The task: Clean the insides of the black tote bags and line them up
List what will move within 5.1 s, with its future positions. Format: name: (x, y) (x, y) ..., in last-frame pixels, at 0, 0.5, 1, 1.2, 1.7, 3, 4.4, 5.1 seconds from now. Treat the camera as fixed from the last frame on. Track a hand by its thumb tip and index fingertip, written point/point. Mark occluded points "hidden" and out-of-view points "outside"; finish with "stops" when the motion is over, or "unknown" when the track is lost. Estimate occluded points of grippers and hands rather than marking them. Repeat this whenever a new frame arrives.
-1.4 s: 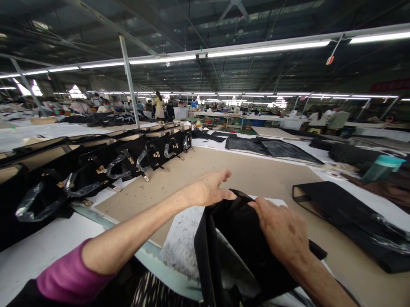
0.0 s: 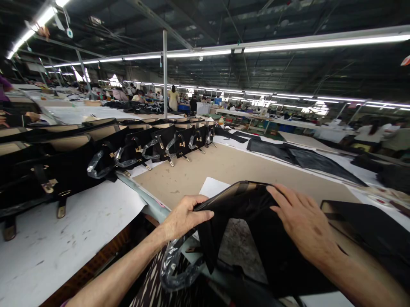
black tote bag: (256, 235) (243, 227) (253, 224) (253, 223) (253, 221) (229, 219) (244, 222) (248, 226)
left hand: (212, 213)/(214, 214) (208, 206)/(211, 210) (212, 204)/(213, 209) (212, 201)/(213, 207) (211, 199)/(214, 208) (198, 196)/(199, 204) (230, 190)/(227, 191) (239, 186)/(239, 188)
right hand: (274, 204)/(269, 189) (235, 192)/(232, 197) (233, 184)/(235, 192) (232, 183)/(234, 189) (230, 181)/(229, 188) (222, 184)/(219, 188) (257, 191)/(259, 198) (256, 192)/(261, 198)

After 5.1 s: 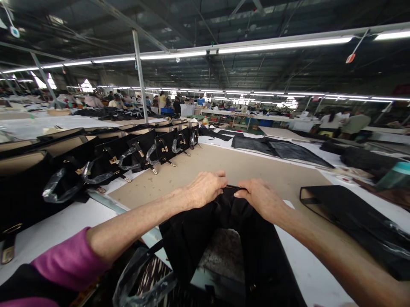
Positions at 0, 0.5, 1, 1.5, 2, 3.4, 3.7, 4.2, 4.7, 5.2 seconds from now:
black tote bag: (232, 232) (231, 231) (232, 231) (228, 230) (223, 229) (240, 238) (244, 240) (241, 242) (238, 243) (241, 240)
left hand: (220, 190)/(220, 192) (220, 190)/(220, 192) (220, 189)/(224, 186) (221, 191)/(223, 181) (213, 196)/(211, 198) (230, 195)/(231, 198) (221, 193)/(228, 191) (221, 192)/(231, 187) (224, 195)/(231, 194) (227, 195)/(229, 195)
right hand: (238, 193)/(244, 199) (234, 193)/(240, 196) (235, 190)/(240, 196) (230, 188)/(235, 197) (222, 187)/(223, 192) (256, 209)/(255, 211) (250, 196)/(248, 200) (242, 195)/(241, 193) (240, 201)/(237, 206) (245, 197)/(247, 189)

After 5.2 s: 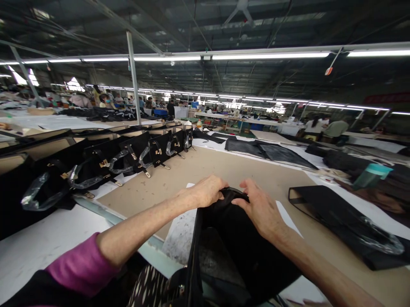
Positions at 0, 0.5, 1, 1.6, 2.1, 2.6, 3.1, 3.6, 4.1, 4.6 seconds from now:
black tote bag: (236, 240) (239, 243) (239, 241) (236, 239) (233, 237) (223, 232) (219, 231) (215, 228) stops
left hand: (221, 197)/(224, 197) (226, 194)/(239, 195) (229, 192)/(232, 195) (227, 190)/(233, 186) (222, 193)/(223, 192) (210, 183)/(216, 181) (210, 189)/(215, 188) (206, 186)/(209, 189) (208, 189)/(210, 195) (205, 186)/(207, 188)
right hand: (239, 198)/(241, 190) (247, 201)/(249, 206) (246, 200)/(251, 206) (240, 193)/(241, 199) (237, 193)/(236, 196) (236, 203)/(237, 206) (238, 201)/(242, 208) (232, 199)/(234, 206) (233, 198)/(236, 204) (221, 189)/(222, 189)

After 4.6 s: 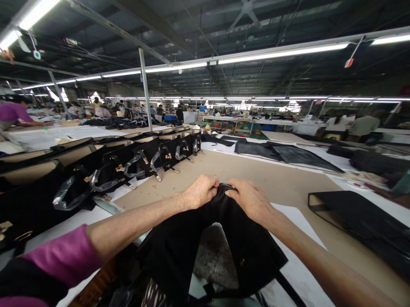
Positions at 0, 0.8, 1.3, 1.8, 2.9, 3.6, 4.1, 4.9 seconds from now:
left hand: (213, 190)/(216, 192) (214, 191)/(218, 185) (217, 191)/(214, 193) (217, 189)/(214, 196) (224, 190)/(222, 194) (221, 187)/(226, 190) (220, 188)/(224, 193) (218, 189)/(222, 194)
right hand: (230, 193)/(231, 194) (224, 187)/(227, 195) (225, 187)/(228, 194) (224, 186)/(223, 190) (249, 211)/(255, 226) (262, 216)/(259, 209) (268, 214)/(273, 212) (267, 215)/(268, 215)

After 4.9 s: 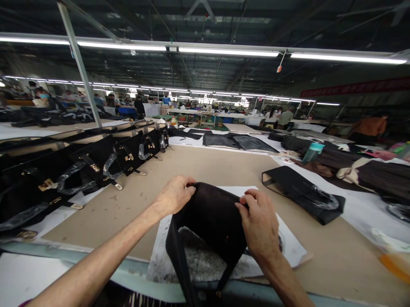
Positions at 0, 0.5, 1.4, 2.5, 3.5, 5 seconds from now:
left hand: (194, 189)/(198, 193) (194, 190)/(198, 194) (192, 189)/(197, 192) (192, 190)/(196, 194) (193, 191)/(197, 193) (194, 188)/(191, 198)
right hand: (242, 203)/(242, 204) (242, 203)/(240, 201) (238, 209)/(233, 208) (233, 196)/(233, 200) (225, 194)/(224, 197) (205, 187)/(210, 198)

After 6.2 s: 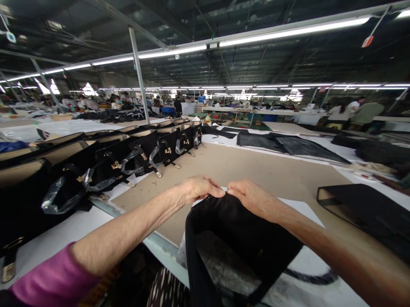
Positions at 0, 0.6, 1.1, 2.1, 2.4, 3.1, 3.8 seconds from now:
black tote bag: (236, 240) (236, 247) (235, 247) (238, 248) (239, 248) (246, 254) (264, 263)
left hand: (228, 198)/(225, 198) (224, 200)/(229, 197) (224, 200)/(228, 198) (232, 197)/(232, 202) (228, 197)/(233, 202) (206, 213)/(213, 201) (255, 202)/(268, 199)
right hand: (230, 191)/(238, 202) (234, 193)/(239, 204) (247, 204)/(247, 216) (249, 199)/(245, 210) (259, 208)/(251, 204) (276, 223)/(275, 227) (298, 243)/(288, 234)

